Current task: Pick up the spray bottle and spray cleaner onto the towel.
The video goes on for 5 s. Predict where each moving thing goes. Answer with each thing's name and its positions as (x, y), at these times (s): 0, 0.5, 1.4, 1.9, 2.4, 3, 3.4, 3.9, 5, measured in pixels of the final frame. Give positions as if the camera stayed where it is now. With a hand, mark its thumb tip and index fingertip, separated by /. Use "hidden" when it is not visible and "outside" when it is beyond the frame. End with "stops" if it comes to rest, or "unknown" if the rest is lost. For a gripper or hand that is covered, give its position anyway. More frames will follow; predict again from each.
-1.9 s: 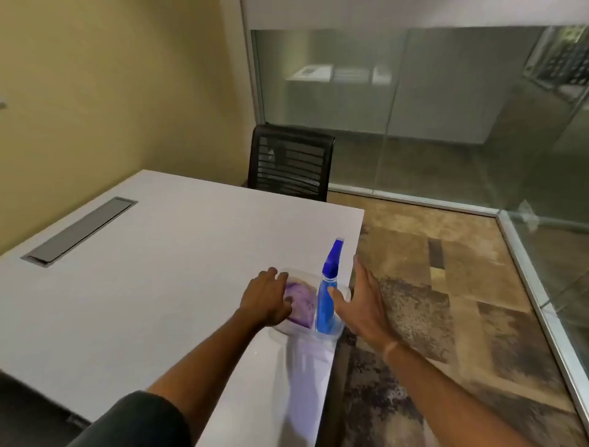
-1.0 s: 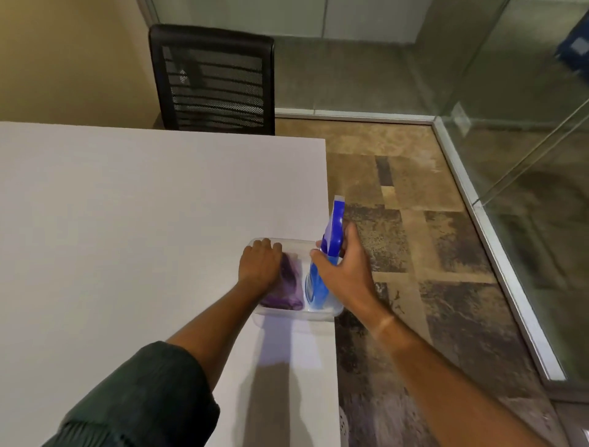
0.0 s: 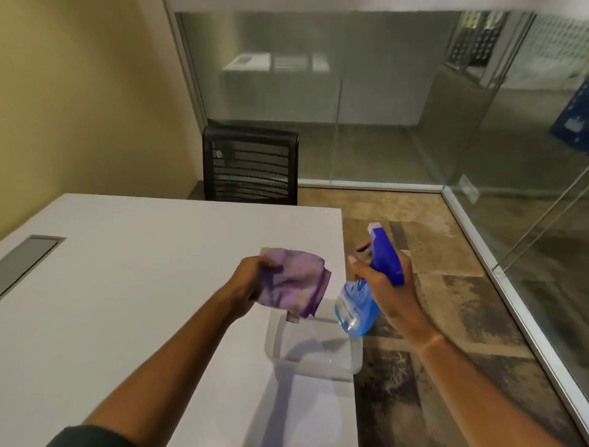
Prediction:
blue spray bottle: (367, 286) (382, 341) (339, 327) (340, 329) (338, 333) (358, 327) (352, 334) (349, 335) (349, 318)
purple towel: (293, 281) (287, 238) (280, 220) (282, 219) (279, 219) (277, 228) (275, 225) (269, 221) (255, 241)
left hand: (280, 266)/(289, 261) (276, 213)/(280, 217) (254, 207)/(281, 223) (267, 212)/(279, 211) (255, 213)/(277, 226) (278, 226)/(265, 211) (261, 212)/(267, 210) (231, 195)/(248, 194) (216, 213)/(239, 215)
right hand: (351, 258)/(355, 252) (346, 297)/(339, 267) (296, 276)/(283, 261) (300, 277)/(286, 262) (292, 278)/(286, 271) (322, 259)/(310, 252) (310, 277)/(299, 268) (312, 285)/(304, 257) (332, 249)/(324, 238)

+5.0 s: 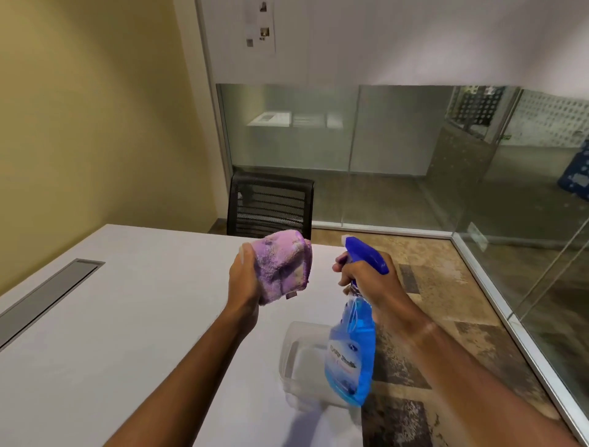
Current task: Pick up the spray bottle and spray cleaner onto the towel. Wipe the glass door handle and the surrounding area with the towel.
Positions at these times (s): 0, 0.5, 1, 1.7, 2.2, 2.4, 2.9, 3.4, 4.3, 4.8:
blue spray bottle: (355, 328) (344, 331) (350, 343) (356, 350) (356, 350) (356, 350) (356, 350) hidden hidden hidden
purple towel: (282, 265) (294, 295) (299, 295) (317, 289) (380, 303) (419, 318) outside outside hidden hidden
left hand: (254, 242)/(269, 245) (268, 267)/(282, 273) (270, 269)/(286, 275) (290, 259)/(307, 265) (351, 260)/(374, 272) (388, 266)/(410, 281) outside outside outside outside
right hand: (342, 273)/(337, 264) (341, 304)/(341, 286) (348, 312)/(352, 300) (382, 326)/(401, 299) (400, 264)/(378, 271) (444, 288)/(426, 289) outside outside unknown

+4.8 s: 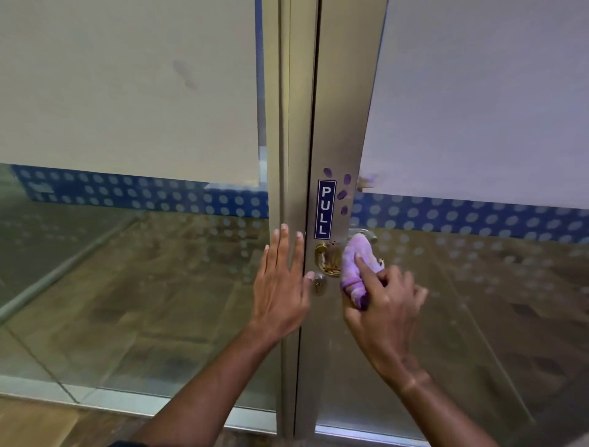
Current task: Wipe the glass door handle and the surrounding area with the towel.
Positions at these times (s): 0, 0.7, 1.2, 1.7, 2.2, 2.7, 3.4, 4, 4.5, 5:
purple towel: (359, 267) (318, 265) (318, 270) (319, 267) (335, 277) (364, 280) (389, 290) (400, 280) (317, 248) (317, 252)
left hand: (308, 272)/(296, 232) (309, 248)/(297, 215) (307, 245)/(297, 212) (308, 242)/(297, 212) (302, 236)/(297, 208) (302, 235)/(296, 208) (302, 235)/(297, 208) (302, 236)/(296, 208) (310, 237)/(297, 208) (307, 235)/(297, 207)
right hand: (353, 301)/(360, 260) (315, 288)/(325, 257) (304, 286)/(323, 257) (321, 272)/(327, 254) (339, 280)/(342, 261) (370, 281)/(364, 264) (386, 295)/(382, 282) (416, 261)/(411, 254) (315, 261)/(319, 243) (315, 246)/(329, 238)

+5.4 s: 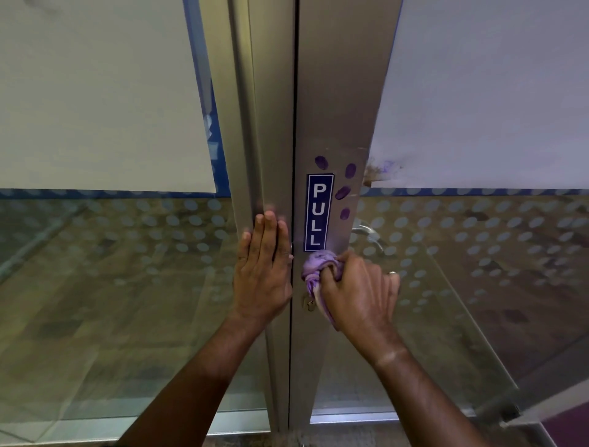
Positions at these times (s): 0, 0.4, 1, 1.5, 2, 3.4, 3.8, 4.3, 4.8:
purple towel: (319, 274) (308, 268) (323, 274) (377, 279) (379, 298) (353, 271) (341, 269) (362, 261) (444, 359)
right hand: (330, 257)/(334, 265) (304, 273)/(309, 260) (331, 255)/(339, 266) (386, 248)/(382, 239) (406, 240)/(368, 260) (307, 283)/(306, 283) (321, 284)/(317, 269) (369, 272)/(360, 256) (478, 334)/(478, 336)

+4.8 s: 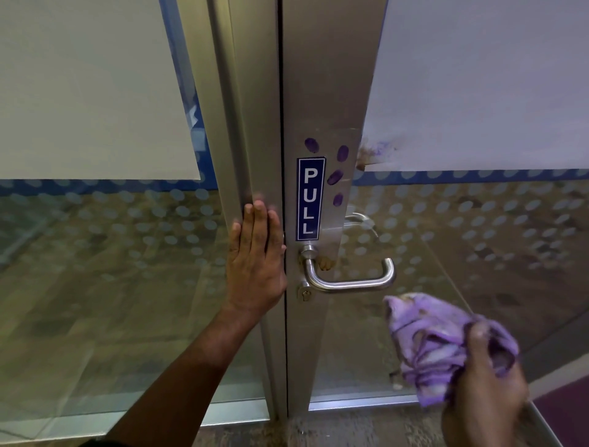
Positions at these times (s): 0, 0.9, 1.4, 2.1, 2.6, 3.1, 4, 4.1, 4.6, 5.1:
purple towel: (440, 346) (345, 329) (357, 310) (339, 277) (344, 278) (343, 261) stops
right hand: (474, 319)/(475, 321) (355, 324)/(368, 294) (358, 312)/(392, 297) (313, 293)/(319, 277) (316, 295)/(318, 274) (312, 274)/(323, 248) (310, 273)/(326, 240) (310, 276)/(324, 241) (314, 274)/(324, 244) (315, 278)/(322, 245)

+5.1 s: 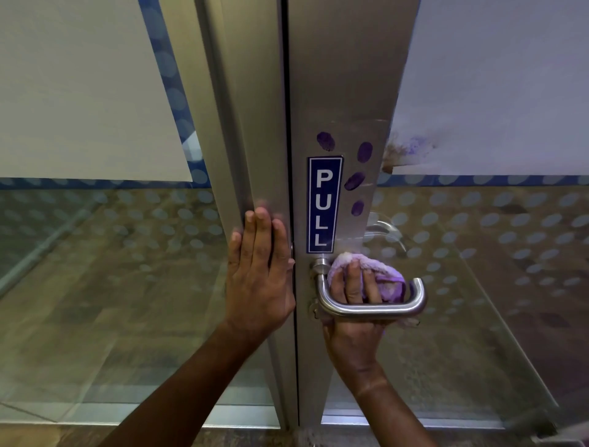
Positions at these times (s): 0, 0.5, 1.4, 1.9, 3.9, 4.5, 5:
purple towel: (365, 278) (388, 363) (365, 385) (400, 335) hidden (371, 322) (342, 275)
right hand: (328, 295)/(338, 258) (390, 375)/(399, 343) (367, 376)/(370, 350) (388, 327)/(408, 325) unknown

